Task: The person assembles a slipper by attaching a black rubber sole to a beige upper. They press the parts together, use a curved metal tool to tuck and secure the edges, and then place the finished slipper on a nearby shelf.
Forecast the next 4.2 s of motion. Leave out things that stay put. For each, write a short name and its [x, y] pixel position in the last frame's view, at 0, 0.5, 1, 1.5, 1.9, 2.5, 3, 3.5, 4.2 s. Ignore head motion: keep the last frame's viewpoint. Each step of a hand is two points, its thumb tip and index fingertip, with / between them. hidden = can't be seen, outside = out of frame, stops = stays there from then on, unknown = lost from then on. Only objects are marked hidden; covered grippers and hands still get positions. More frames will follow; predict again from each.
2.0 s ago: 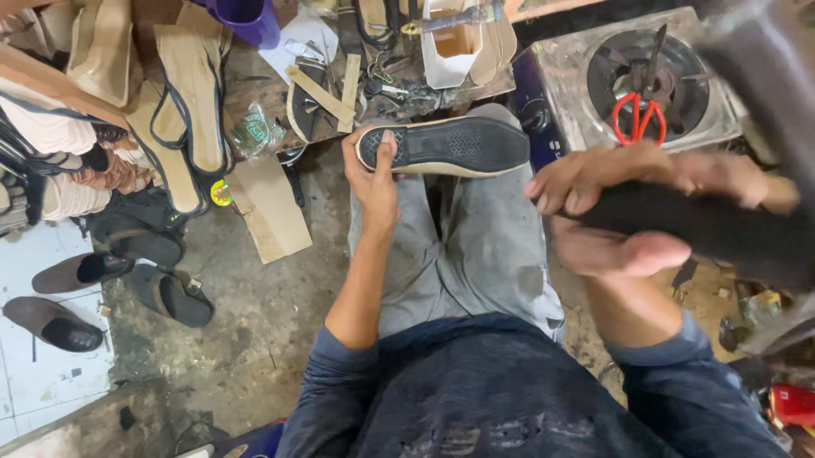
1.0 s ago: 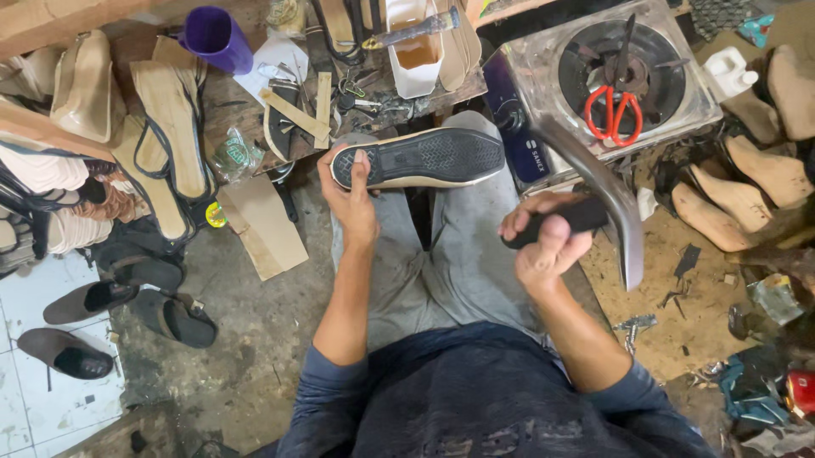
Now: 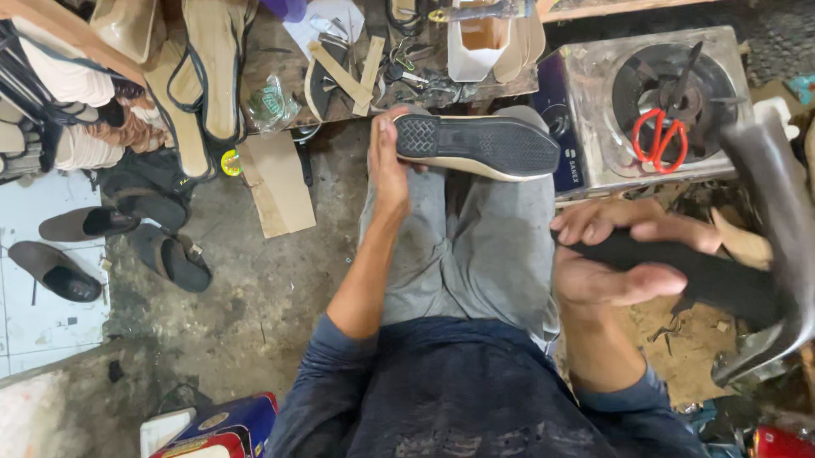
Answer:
beige slipper with black sole: [476, 146] [470, 145] [458, 145] [470, 153] [459, 146] [465, 188] [487, 148] [530, 154] [541, 187]
curved metal hammer with black handle: [719, 280] [465, 179] [538, 214] [475, 208] [526, 332] [491, 307] stops
left hand: [380, 120]/[405, 109] [380, 127]/[398, 114] [362, 127]/[400, 115] [383, 129]/[391, 121] [456, 176]/[420, 116] [482, 235]/[466, 144] [497, 238]/[462, 191] [410, 187]/[405, 148] [500, 254]/[483, 207]
right hand: [649, 285]/[616, 230] [453, 191]/[461, 183] [482, 212]/[474, 197] [463, 228]/[468, 218] [536, 250]/[543, 248] [448, 241]/[488, 164] [508, 209]/[548, 139] [652, 173]/[634, 127] [614, 160]/[586, 140]

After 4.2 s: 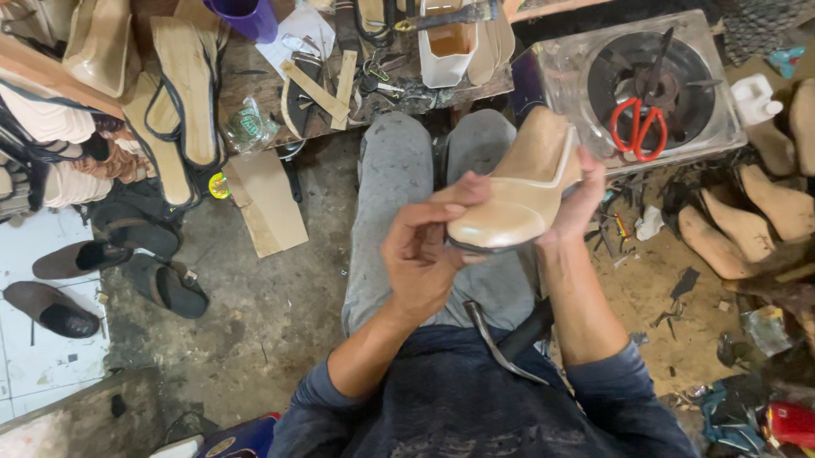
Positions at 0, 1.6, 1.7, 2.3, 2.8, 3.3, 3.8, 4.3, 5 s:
beige slipper with black sole: [520, 184] [488, 150] [489, 150] [491, 147] [490, 149] [490, 134] outside outside outside
left hand: [479, 256]/[457, 210] outside outside outside outside outside outside outside [427, 165]/[412, 122]
right hand: [594, 151]/[565, 134] [542, 184]/[499, 157] [543, 185]/[496, 158] [545, 183]/[500, 158] [539, 189]/[495, 160] [533, 173]/[497, 141] outside outside [438, 51]/[426, 36]

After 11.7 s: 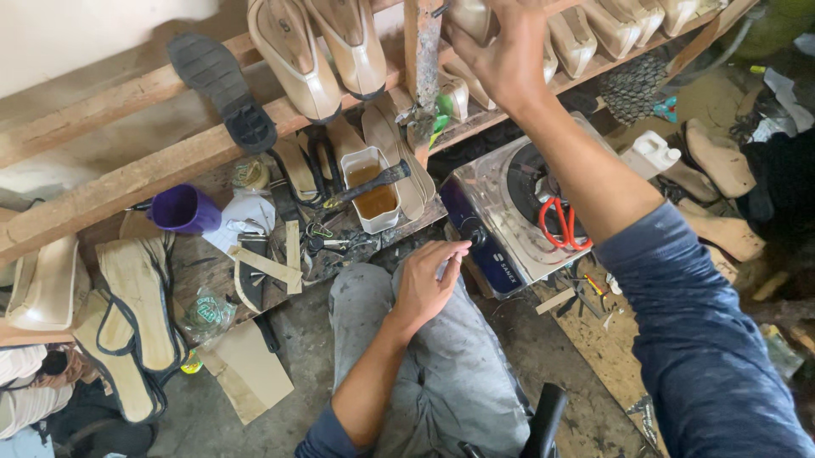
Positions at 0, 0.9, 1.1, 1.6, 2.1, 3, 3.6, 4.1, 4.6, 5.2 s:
beige upper on last, without sole: [490, 13] [516, 190] [412, 265] [349, 298] [355, 309] [320, 302] [397, 343] [408, 336] stops
left hand: [459, 256]/[467, 243] [407, 228]/[425, 201] [332, 239]/[365, 205] [298, 307]/[310, 255] [322, 307]/[325, 273] [317, 303]/[273, 264] [381, 311]/[333, 269] unknown
right hand: [455, 31]/outside [543, 274]/[576, 227] [455, 365]/[469, 332] [372, 292]/[359, 254] [379, 303]/[367, 270] [342, 295]/[329, 253] [416, 317]/[407, 291] [441, 298]/[438, 279] [440, 285]/[429, 270] [545, 264]/[485, 262]

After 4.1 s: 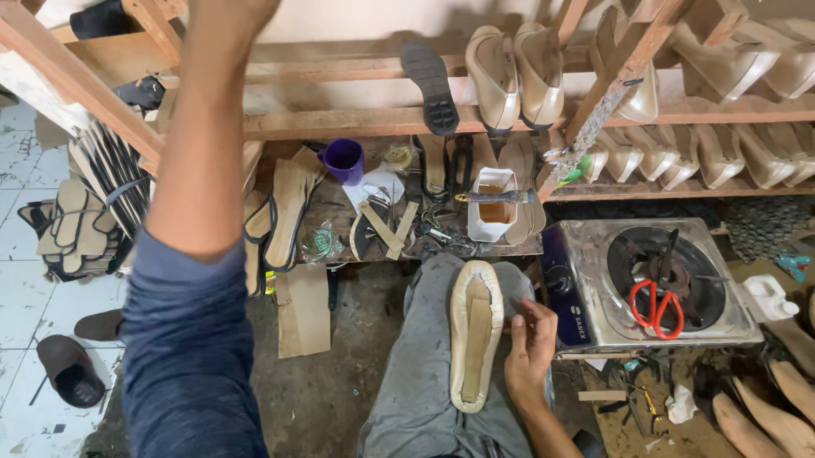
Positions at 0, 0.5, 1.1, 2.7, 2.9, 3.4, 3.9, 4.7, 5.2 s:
beige upper on last, without sole: [475, 335] [475, 335] [473, 340] [514, 381] stops
black rubber sole: hidden [181, 40] [584, 325] outside outside stops
beige slipper with black sole: hidden hidden hidden outside [770, 229] [623, 262] [627, 277] [584, 297] [581, 300]
right hand: [519, 317]/[523, 300] [530, 301]/[523, 286] [637, 317]/[581, 295] outside outside [724, 326]/[702, 282] [707, 326]/[686, 280] [558, 370]/[567, 354] [569, 362]/[753, 425]

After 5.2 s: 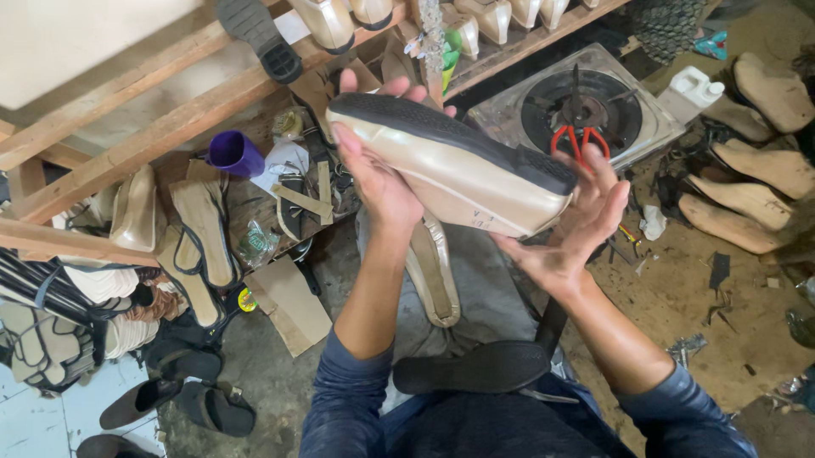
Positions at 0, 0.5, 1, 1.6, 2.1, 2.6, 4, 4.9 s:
beige upper on last, without sole: [432, 267] [432, 267] [432, 267] [432, 267] [422, 252] [418, 256] [316, 205] [320, 205]
black rubber sole: [471, 369] [471, 369] [471, 369] [471, 369] [471, 369] [471, 369] [460, 222] [462, 120]
beige slipper with black sole: [452, 163] [445, 170] [436, 173] [444, 139] hidden hidden hidden hidden
left hand: [332, 132]/[346, 72] [320, 131]/[348, 91] [314, 140]/[326, 98] [393, 99]/[354, 55] [396, 198]/[389, 173] [407, 225]/[395, 199] [268, 173]/[274, 147] [269, 175]/[274, 148]
right hand: [484, 225]/[616, 195] [479, 229]/[633, 172] [480, 233]/[627, 163] [489, 233]/[532, 163] unknown

